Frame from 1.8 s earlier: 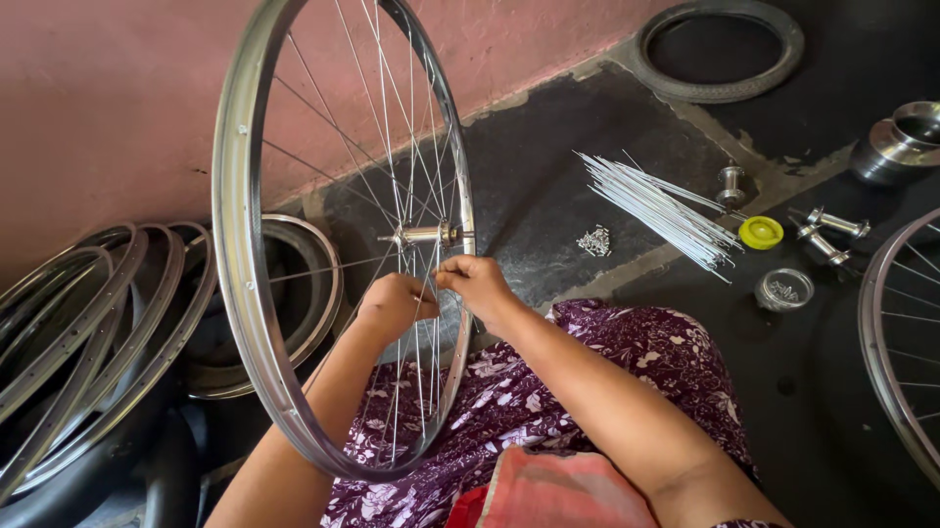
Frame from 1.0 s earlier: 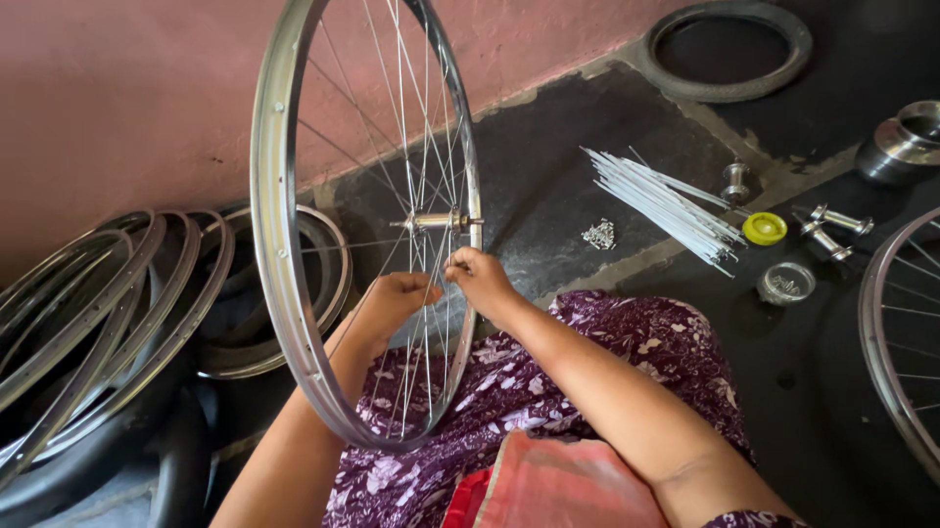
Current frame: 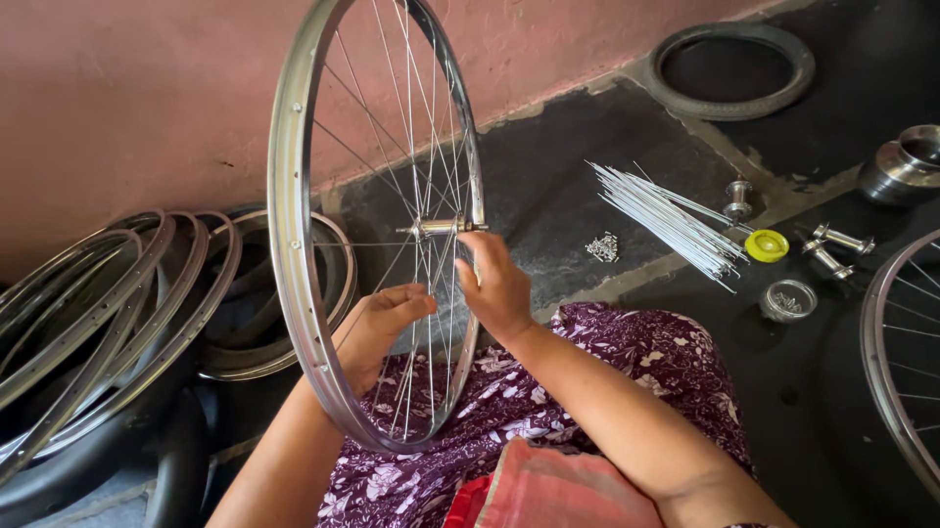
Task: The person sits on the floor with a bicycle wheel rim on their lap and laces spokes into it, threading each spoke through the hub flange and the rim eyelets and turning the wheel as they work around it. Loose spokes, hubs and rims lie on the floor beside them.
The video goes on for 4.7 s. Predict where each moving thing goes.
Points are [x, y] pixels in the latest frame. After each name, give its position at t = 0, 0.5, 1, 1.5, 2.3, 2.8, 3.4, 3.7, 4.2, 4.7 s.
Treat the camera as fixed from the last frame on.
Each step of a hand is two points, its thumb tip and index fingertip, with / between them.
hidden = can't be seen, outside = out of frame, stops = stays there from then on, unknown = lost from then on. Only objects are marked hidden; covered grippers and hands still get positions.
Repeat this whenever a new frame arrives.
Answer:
silver bicycle wheel with hub and spokes: [389, 220] [390, 221] [387, 218] [392, 197] [408, 189] [400, 186] [389, 199] [390, 201] [418, 219] [393, 246]
left hand: [427, 304]/[436, 300] [370, 279]/[388, 277] [350, 336]/[363, 304] [290, 267]/[308, 232] [270, 242]/[302, 215] [279, 250]/[301, 228] [286, 272]/[291, 255] [301, 275]/[300, 254] [464, 287]/[457, 246] [475, 309]/[462, 295]
right hand: [463, 266]/[465, 243] [450, 246]/[437, 240] [431, 244]/[430, 232] [566, 279]/[564, 272] [541, 288]/[540, 283] [554, 275]/[552, 273] [551, 283]/[547, 280] [555, 281]/[549, 281] [498, 452]/[496, 448] [494, 433]/[484, 427]

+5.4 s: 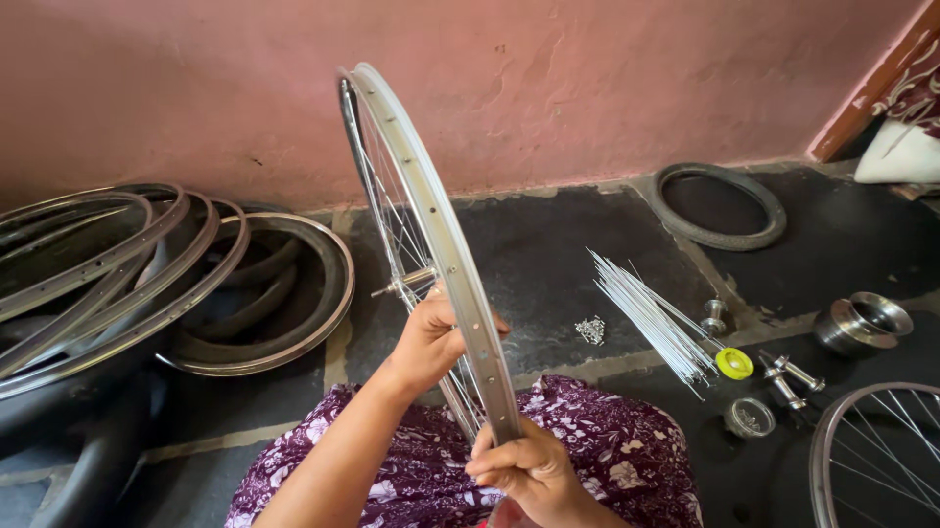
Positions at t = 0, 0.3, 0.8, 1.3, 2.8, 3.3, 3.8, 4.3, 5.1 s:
left hand: [489, 328]/[499, 329] [480, 334]/[488, 339] [480, 323]/[491, 322] [482, 324]/[491, 320] [474, 321]/[489, 317] [473, 325]/[484, 318] [474, 327]/[482, 328] [468, 324]/[483, 333] [473, 322]/[485, 322]
right hand: [478, 478]/[474, 471] [489, 485]/[483, 476] [535, 343]/[545, 318] [497, 334]/[492, 314] [493, 365]/[484, 322] [477, 445]/[528, 387] [480, 451]/[506, 390] [478, 452]/[511, 392] [478, 448]/[506, 384]

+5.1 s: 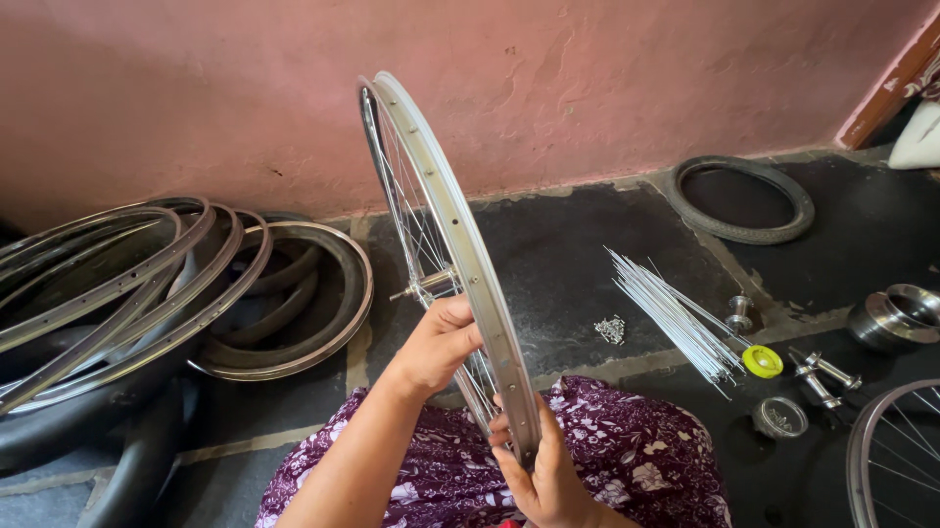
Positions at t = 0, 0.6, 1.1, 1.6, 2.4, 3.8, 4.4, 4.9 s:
silver bicycle wheel with hub and spokes: [448, 274] [396, 271] [432, 280] [443, 244] [448, 264] [455, 266] [468, 263] [461, 280]
left hand: [491, 327]/[504, 327] [410, 360]/[405, 296] [369, 402]/[362, 352] [335, 288]/[342, 250] [349, 366]/[349, 328] [372, 419]/[370, 384] [416, 444]/[376, 375] [408, 349]/[449, 282]
right hand: [501, 452]/[527, 388] [384, 499]/[382, 415] [468, 390]/[463, 367] [476, 365]/[470, 331] [468, 233]/[456, 193] [485, 249]/[499, 257] [475, 258]/[470, 260] [453, 299]/[447, 303]

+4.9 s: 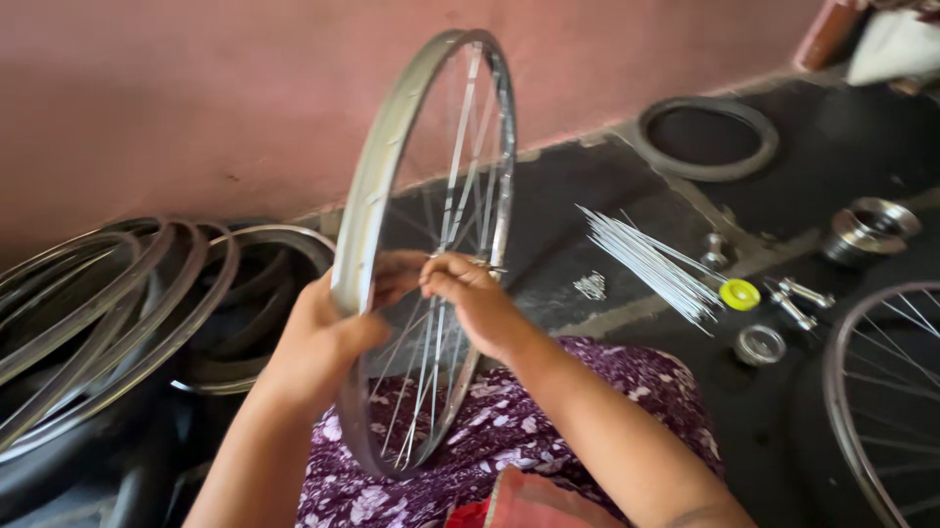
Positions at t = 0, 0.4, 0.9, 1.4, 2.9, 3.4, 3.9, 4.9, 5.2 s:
silver bicycle wheel with hub and spokes: [430, 257] [402, 247] [387, 234] [384, 227] [466, 241] [467, 237] [458, 240] [454, 248] [453, 247]
left hand: [382, 333]/[415, 260] [361, 385]/[369, 306] [334, 366]/[342, 311] [340, 389]/[349, 319] [489, 287]/[505, 274] [505, 281]/[514, 293] [498, 285]/[504, 286] [503, 281]/[510, 274] [504, 281]/[511, 274]
right hand: [429, 278]/[423, 282] [390, 308]/[382, 308] [597, 269]/[593, 264] [609, 302]/[608, 298] [514, 439]/[506, 432] [522, 446]/[513, 439] [539, 446]/[537, 438] [520, 283]/[513, 267] [518, 284]/[510, 267]

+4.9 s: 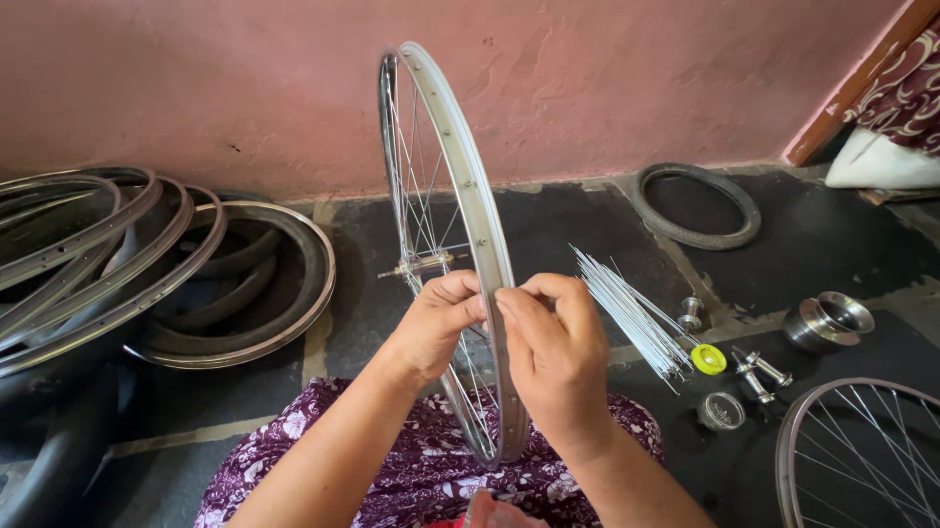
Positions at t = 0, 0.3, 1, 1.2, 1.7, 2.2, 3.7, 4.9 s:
silver bicycle wheel with hub and spokes: [448, 260] [447, 258] [437, 258] [437, 259] [436, 257] [436, 259] [438, 260] [408, 229]
left hand: [489, 303]/[497, 297] [490, 303]/[497, 297] [479, 308]/[493, 303] [479, 302]/[498, 304] [477, 303]/[496, 308] [470, 306]/[486, 306] [474, 315]/[490, 314] [297, 275]/[309, 231]
right hand: [510, 308]/[507, 291] [507, 309]/[504, 290] [501, 332]/[493, 308] [496, 327]/[490, 307] [511, 368]/[523, 324] [507, 423]/[504, 394] [496, 434]/[491, 405] [462, 393]/[456, 372]

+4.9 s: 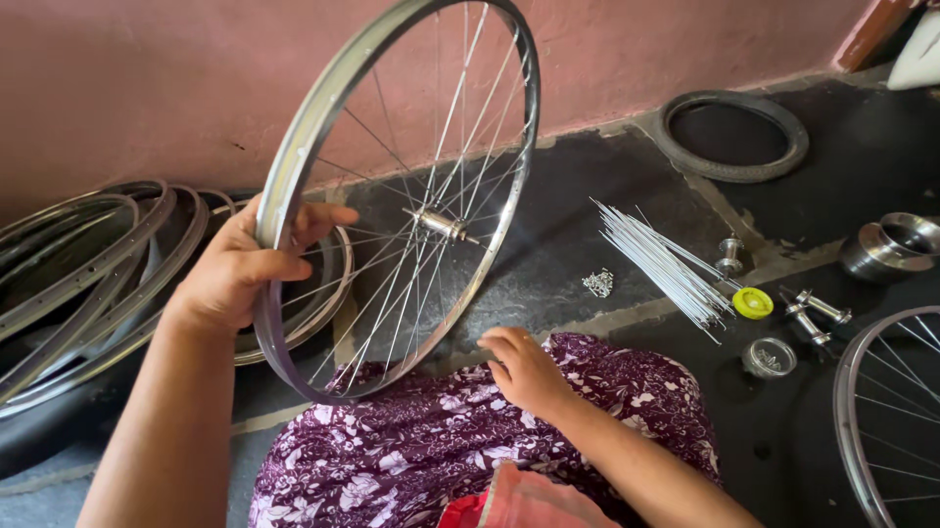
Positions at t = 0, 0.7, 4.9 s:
silver bicycle wheel with hub and spokes: [408, 208] [436, 175] [388, 209]
left hand: [302, 270]/[307, 224] [478, 220]/[457, 144] [404, 106]/[358, 49]
right hand: [493, 365]/[485, 345] [623, 292]/[626, 288] [474, 353]/[457, 354]

